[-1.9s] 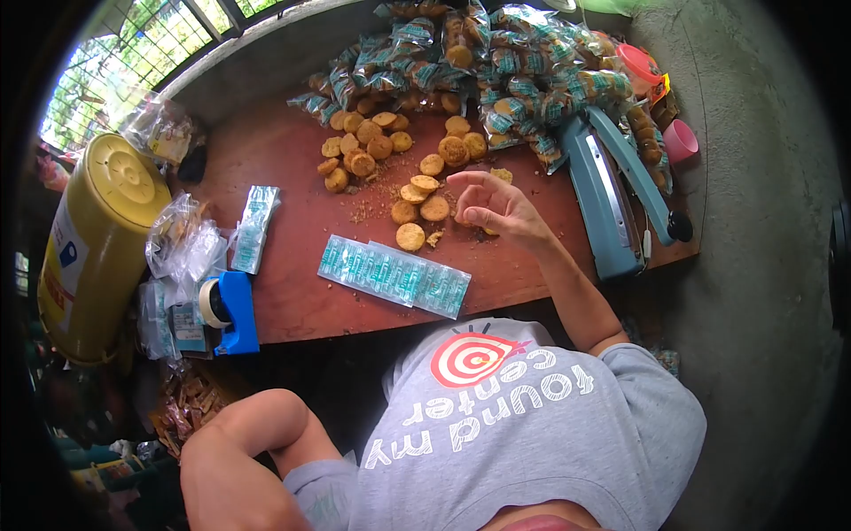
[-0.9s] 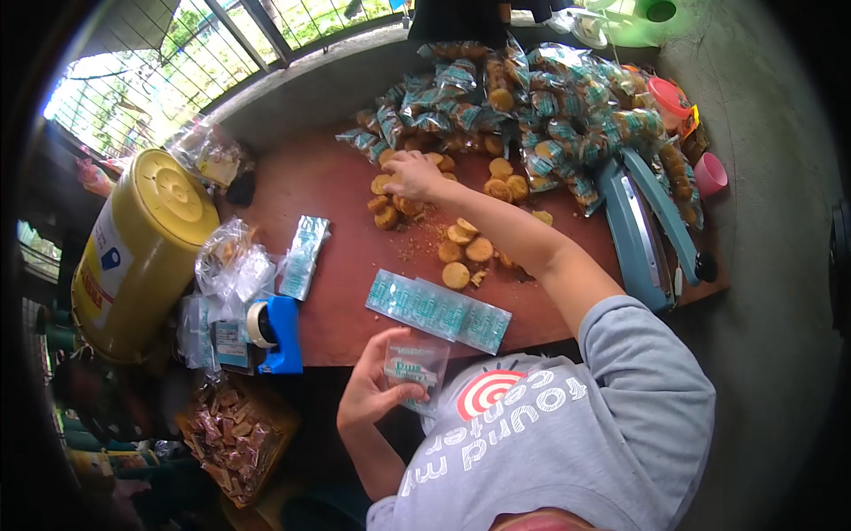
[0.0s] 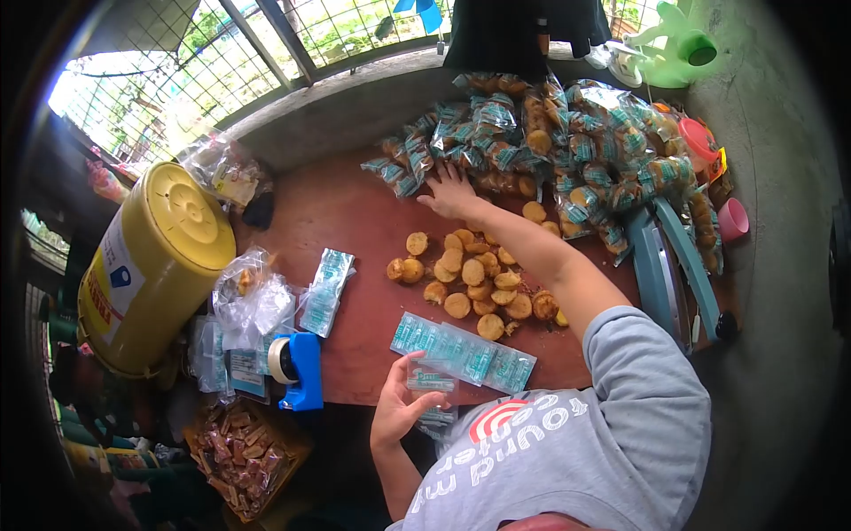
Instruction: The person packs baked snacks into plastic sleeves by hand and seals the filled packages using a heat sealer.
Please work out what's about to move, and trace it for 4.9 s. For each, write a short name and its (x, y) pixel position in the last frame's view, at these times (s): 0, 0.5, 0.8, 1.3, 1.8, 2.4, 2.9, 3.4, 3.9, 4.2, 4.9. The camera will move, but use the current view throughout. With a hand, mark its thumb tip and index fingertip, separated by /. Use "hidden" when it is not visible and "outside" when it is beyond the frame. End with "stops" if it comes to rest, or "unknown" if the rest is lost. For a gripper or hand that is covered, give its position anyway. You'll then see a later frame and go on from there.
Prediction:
clear plastic sleeve with teal print: (432, 394) (430, 360) (456, 351) (491, 322) (500, 322) (499, 337) (503, 349) (500, 328) (497, 331) (500, 329) (503, 328)
round golden biscuit: hidden hidden (518, 219) (514, 246) (505, 271) (500, 321) hidden hidden hidden hidden hidden
left hand: (443, 397)/(425, 355) (432, 360)/(415, 332) (460, 355)/(442, 324) (501, 342)/(481, 306) (511, 343)/(489, 304) (508, 349)/(492, 311) (507, 352)/(508, 328) (523, 354)/(503, 311) (519, 356)/(497, 313) (523, 355)/(502, 311) (525, 355)/(506, 311)
right hand: (420, 197)/(427, 170) (456, 259)/(459, 251) (522, 225)/(515, 220) (529, 243)/(519, 232) (519, 266)/(512, 257) (507, 319)/(504, 315) (516, 270)/(520, 255) (555, 246)/(553, 233) (572, 246)/(568, 236) (565, 256)/(560, 248) (577, 244)/(583, 234)

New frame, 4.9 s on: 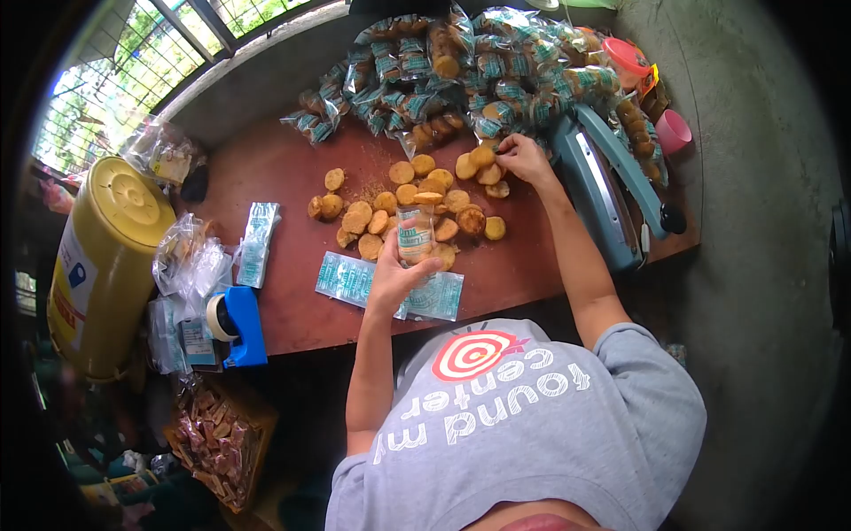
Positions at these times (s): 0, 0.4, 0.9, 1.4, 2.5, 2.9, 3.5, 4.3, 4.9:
clear plastic sleeve with teal print: (416, 239) (417, 239) (423, 238) (432, 234) (434, 237) (430, 236) (430, 244) (437, 241) (446, 236)
round golden biscuit: (483, 157) (484, 165) (490, 175) (435, 175) hidden hidden hidden hidden hidden
round golden biscuit: hidden hidden hidden hidden (433, 195) (433, 181) (426, 216) hidden hidden
round golden biscuit: hidden hidden hidden hidden hidden hidden (469, 176) (458, 167) (447, 205)
left hand: (442, 264)/(419, 224) (442, 259)/(418, 219) (449, 264)/(425, 221) (456, 260)/(432, 219) (457, 254)/(427, 216) (455, 252)/(423, 215) (429, 229)/(438, 223) (459, 256)/(445, 228) (455, 227)/(459, 225)
right hand: (496, 158)/(503, 148) (494, 151)/(500, 144) (499, 162)/(497, 153) (452, 173)/(449, 163) (435, 193)/(427, 184) (439, 176)/(436, 165) (417, 204)/(415, 210) (470, 160)/(465, 153) (445, 203)/(443, 199)

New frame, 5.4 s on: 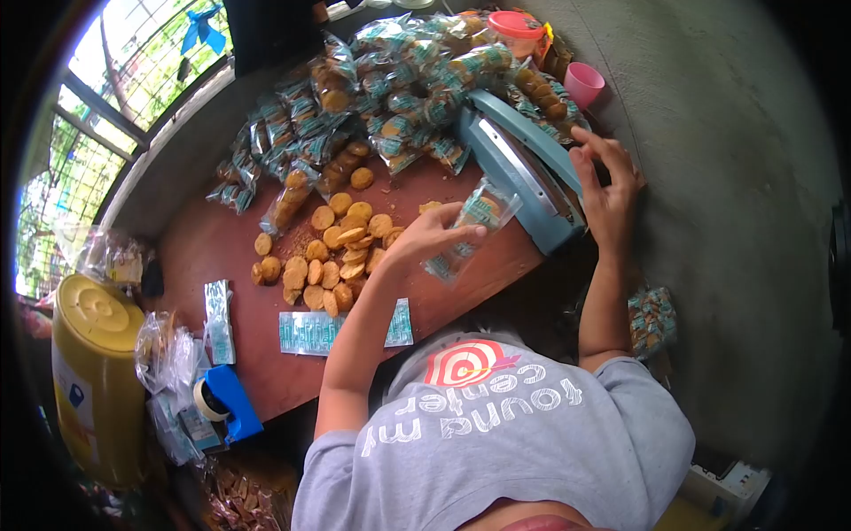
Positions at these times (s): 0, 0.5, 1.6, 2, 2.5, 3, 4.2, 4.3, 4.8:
clear plastic sleeve with teal print: (473, 228) (496, 198) (502, 200) (323, 130) hidden hidden hidden hidden hidden
clear plastic sleeve with teal print: (326, 333) (326, 333) (326, 333) (326, 333) (322, 335) (310, 339) (340, 310) (345, 310) (358, 313)
round golden biscuit: hidden hidden hidden hidden (296, 272) (293, 280) (327, 247) (323, 258) (351, 295)
left hand: (483, 232)/(481, 224) (532, 175)/(523, 193) (506, 209)/(495, 201) (295, 157)/(308, 134) (288, 339)/(272, 341) (274, 340)/(270, 337) (329, 285)/(333, 279) (335, 281)/(337, 275) (328, 284)/(342, 277)
right hand: (561, 160)/(568, 133) (566, 177)/(567, 161) (571, 178)/(577, 153) (573, 186)/(598, 156) (391, 216)/(376, 203) (296, 286)/(280, 275) (322, 242)/(312, 234) (320, 261)/(310, 254) (336, 291)/(333, 281)

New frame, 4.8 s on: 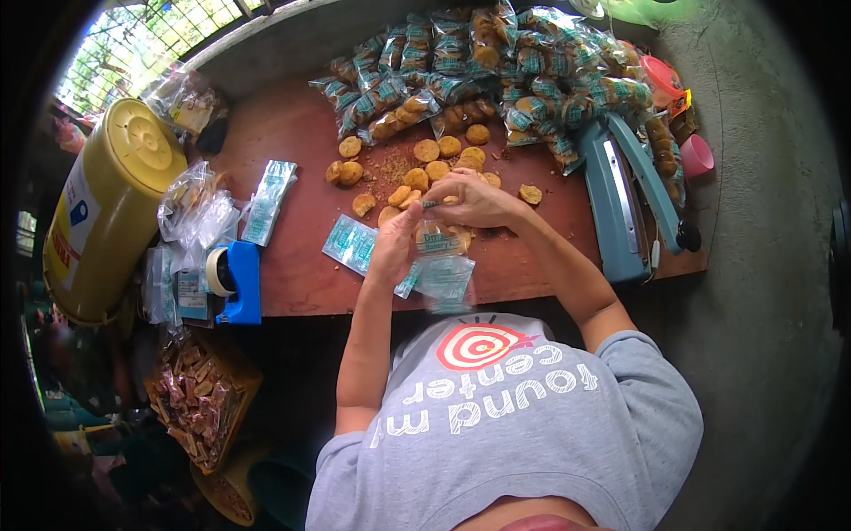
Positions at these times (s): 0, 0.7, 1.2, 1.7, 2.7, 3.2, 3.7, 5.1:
clear plastic sleeve with teal print: (441, 250) (415, 241) (417, 242) (415, 233) (415, 225) (416, 216) (425, 217) (444, 219)
round golden biscuit: (425, 150) (425, 150) (411, 150) (410, 213) hidden hidden hidden hidden
round golden biscuit: (448, 146) (448, 146) (448, 146) (448, 146) (423, 164) (418, 211) hidden hidden
round golden biscuit: hidden hidden hidden (470, 158) (470, 156) (469, 155) (453, 148) hidden
left hand: (425, 209)/(438, 210) (429, 245)/(426, 221) (428, 247)/(424, 221) (428, 236)/(427, 218) (441, 243)/(420, 210) (442, 237)/(425, 209) (451, 240)/(433, 209) (455, 203)/(454, 196)
right hand: (428, 219)/(424, 210) (420, 137)/(412, 133) (409, 147)/(405, 139) (409, 205)/(411, 203) (430, 146)/(421, 143) (466, 163)/(470, 150) (459, 143)/(458, 136) (446, 188)/(446, 187)

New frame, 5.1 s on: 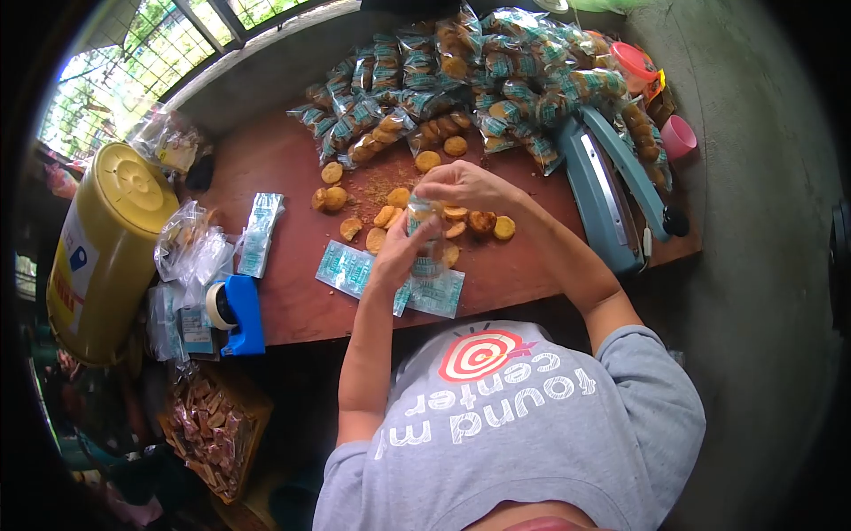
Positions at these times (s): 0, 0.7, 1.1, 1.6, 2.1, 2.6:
clear plastic sleeve with teal print: (425, 236) (556, 219) (591, 207) (589, 200) (584, 202) (518, 75)
blue-grey heat sealer: (612, 189) (612, 189) (610, 193) (592, 190) (596, 191) (610, 190)
left hand: (434, 219)/(434, 211) (561, 236)/(560, 227) (595, 212)/(584, 216) (602, 198)/(590, 209) (578, 218)/(567, 213) (479, 105)/(481, 87)
right hand: (425, 205)/(425, 204) (574, 211)/(574, 194) (676, 166)/(685, 151) (653, 221)/(654, 198) (649, 221)/(649, 201) (664, 224)/(675, 209)

